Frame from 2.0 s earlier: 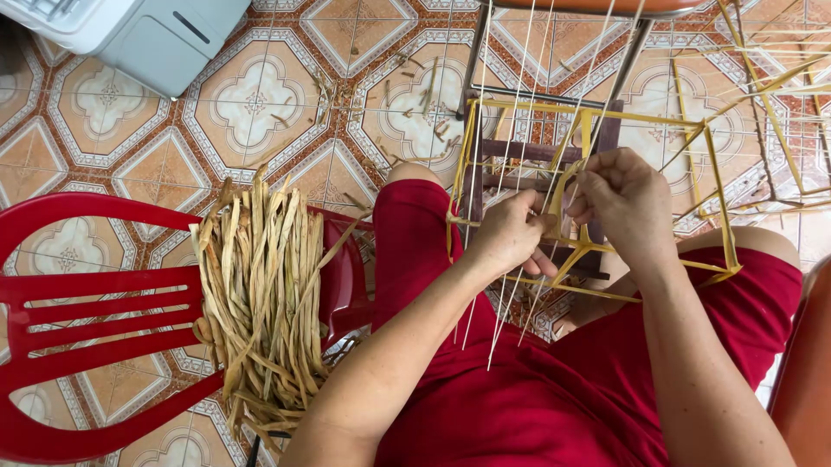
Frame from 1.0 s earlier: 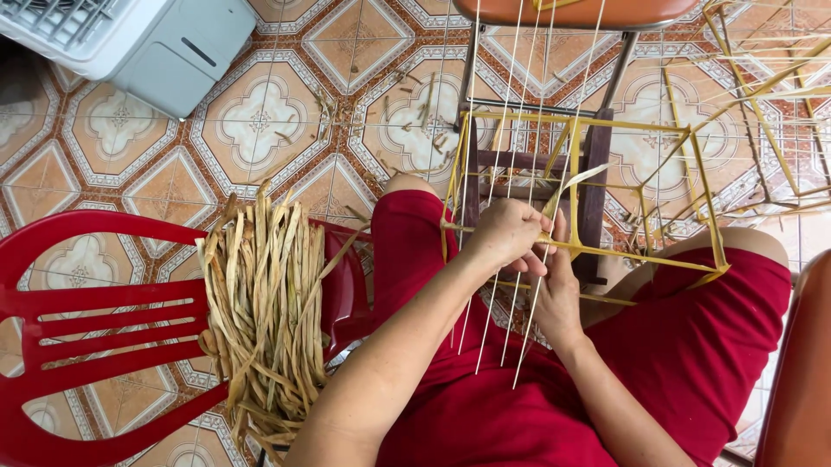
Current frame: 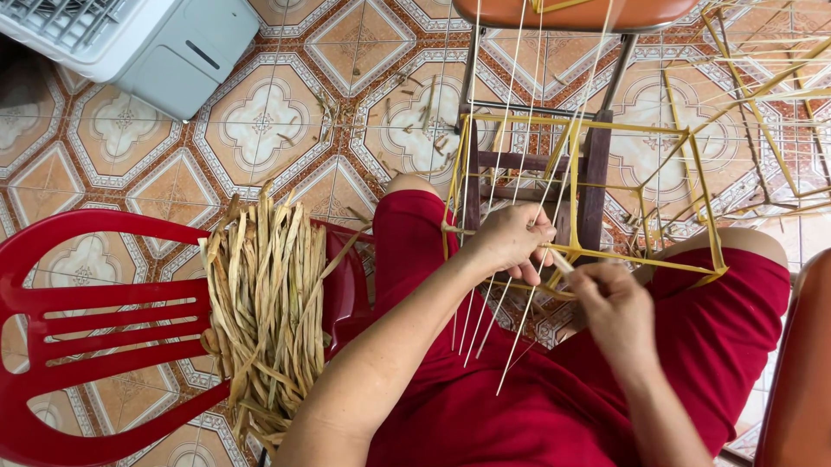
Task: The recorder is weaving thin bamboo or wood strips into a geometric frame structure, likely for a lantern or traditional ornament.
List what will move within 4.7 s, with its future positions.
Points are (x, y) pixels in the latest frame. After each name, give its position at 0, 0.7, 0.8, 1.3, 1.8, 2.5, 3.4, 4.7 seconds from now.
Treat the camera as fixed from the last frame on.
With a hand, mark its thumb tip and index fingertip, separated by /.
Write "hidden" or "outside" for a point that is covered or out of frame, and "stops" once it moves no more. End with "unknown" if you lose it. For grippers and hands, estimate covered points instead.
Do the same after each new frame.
dried flat fiber strip: (562, 263) (584, 180) (571, 189) (558, 261) (597, 257) (569, 222) (566, 272) (578, 253)
thin bamboo stick: (561, 195) (554, 179) (552, 179) (559, 185) (558, 183) hidden (546, 193) (571, 193)
left hand: (552, 228)/(546, 238) (561, 229)/(547, 227) (559, 229)/(552, 239) (550, 234)/(557, 246) (540, 225)/(532, 209) (559, 247)/(568, 227) (563, 238)/(557, 257) (577, 256)/(577, 245)
right hand: (579, 275)/(580, 275) (628, 209)/(589, 204) (646, 229)/(614, 224) (553, 275)/(554, 266) (624, 270)/(630, 261) (577, 208)/(565, 194) (565, 298)/(557, 297) (582, 253)/(589, 227)

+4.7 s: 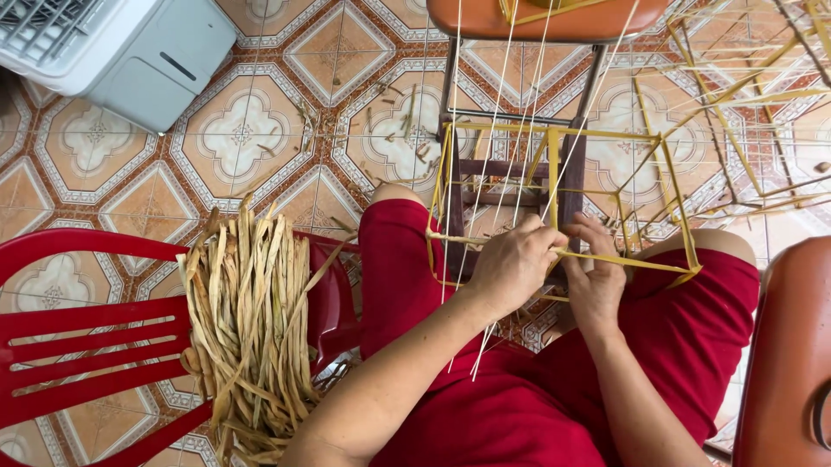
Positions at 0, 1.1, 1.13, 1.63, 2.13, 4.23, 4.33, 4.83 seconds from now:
dried flat fiber strip: (561, 253) (578, 298) (578, 296) (590, 226) (568, 254) (575, 202) (573, 202) (569, 208)
thin bamboo stick: (552, 195) (548, 195) (548, 196) (547, 194) (540, 191) (524, 194) stops
left hand: (560, 256)/(559, 245) (554, 254)/(564, 251) (553, 253)/(564, 251) (573, 247)/(565, 248) (566, 241)/(561, 243) (570, 235)/(566, 239) (568, 236)/(565, 237) (560, 240)/(562, 232)
right hand: (565, 253)/(570, 227) (602, 277)/(593, 265) (602, 276)/(589, 266) (652, 245)/(612, 244) (575, 264)/(592, 236) unknown

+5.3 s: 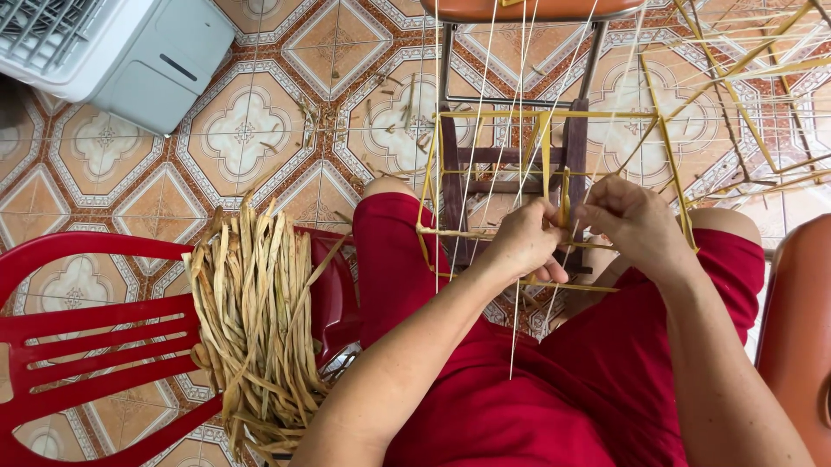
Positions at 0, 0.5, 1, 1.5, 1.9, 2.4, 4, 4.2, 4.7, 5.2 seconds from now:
dried flat fiber strip: (565, 201) (562, 199) (558, 216) (568, 247) (595, 245) (584, 236) (601, 221) (595, 221) stops
thin bamboo stick: (597, 188) (579, 186) (567, 196) (570, 189) (568, 179) (564, 174) (593, 169) (586, 168) stops
left hand: (563, 233)/(559, 226) (563, 229)/(553, 212) (554, 232)/(560, 185) (564, 235)/(573, 234) (589, 247)/(572, 237) (579, 233)/(565, 244) (591, 235)/(588, 244) (584, 234)/(581, 241) (586, 234)/(583, 243) (585, 233)/(579, 237)
right hand: (582, 210)/(591, 212) (598, 227)/(597, 226) (561, 242)/(565, 199) (581, 246)/(575, 240) (615, 247)/(599, 250) (591, 250)/(593, 223) outside/(806, 360) outside/(815, 375) (817, 363)/(805, 357) outside

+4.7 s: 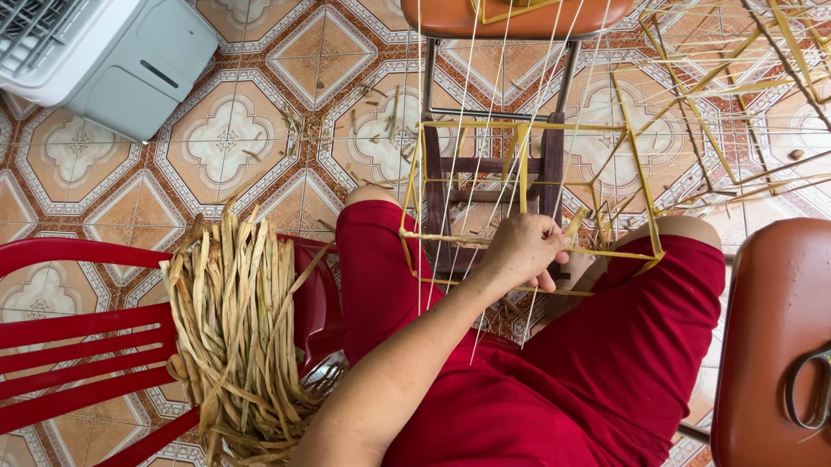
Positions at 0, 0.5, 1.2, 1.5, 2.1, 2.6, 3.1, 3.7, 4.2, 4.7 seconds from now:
dried flat fiber strip: (575, 224) (572, 222) (572, 223) (570, 223) (568, 249) (576, 255) (593, 249) (570, 243) (575, 240) (571, 235)
thin bamboo stick: hidden hidden (593, 185) (587, 188) (578, 197) (577, 196) hidden hidden hidden hidden
left hand: (566, 238)/(563, 247) (565, 237)/(560, 240) (556, 238)/(563, 237) (557, 236)/(561, 236) (561, 233)/(569, 235) (572, 232)/(570, 239) (577, 241)/(571, 252) (564, 231)/(558, 235) (571, 245)/(567, 227) (573, 244)/(565, 246)
right hand: (782, 357)/(771, 353) (792, 161)/(785, 163) (590, 192)/(592, 191) (582, 192)/(584, 190) (580, 264)/(580, 230) (585, 260)/(577, 261) (620, 244)/(615, 238) (582, 239)/(583, 238) (587, 235)/(588, 235) (583, 233)/(582, 233)

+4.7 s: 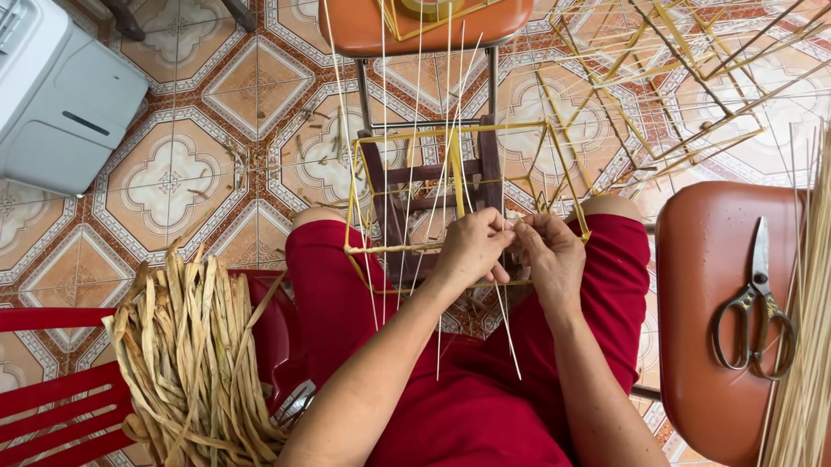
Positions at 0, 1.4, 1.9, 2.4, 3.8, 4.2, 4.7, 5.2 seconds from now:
long dried flat fiber strip: hidden hidden hidden hidden (631, 233) (630, 233) (654, 260) (548, 157)
right hand: (522, 223)/(521, 223) (817, 369)/outside unknown

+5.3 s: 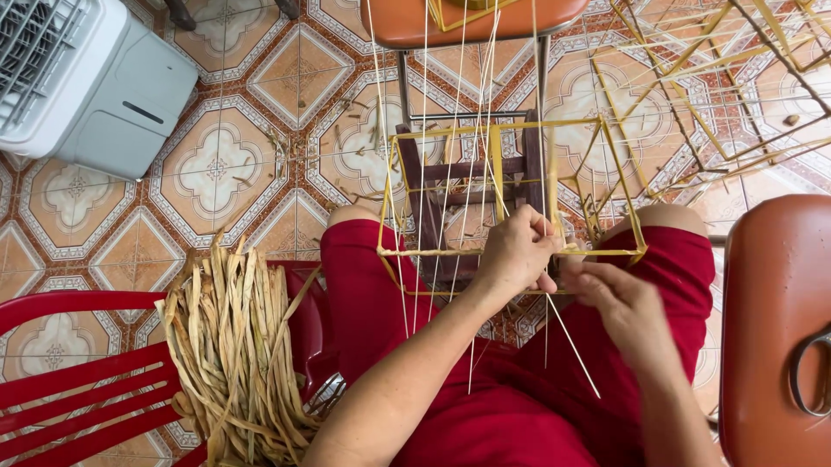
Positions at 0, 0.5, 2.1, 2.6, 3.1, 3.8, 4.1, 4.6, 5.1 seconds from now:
long dried flat fiber strip: (554, 195) (556, 254) (552, 205) (558, 207) (551, 193) (554, 196) (554, 193) (528, 175) (531, 186)
thin bamboo stick: hidden hidden hidden hidden (746, 160) (578, 167) (575, 172) (578, 183) (576, 204)
left hand: (559, 237)/(548, 235) (554, 235)/(550, 243) (559, 235)/(552, 247) (560, 235)/(552, 246) (561, 235)/(552, 241) (555, 230)/(554, 230) (555, 231)/(555, 229) (555, 231)/(557, 226) (561, 232)/(568, 237)
right hand: (590, 267)/(580, 259) (567, 267)/(560, 256) unknown

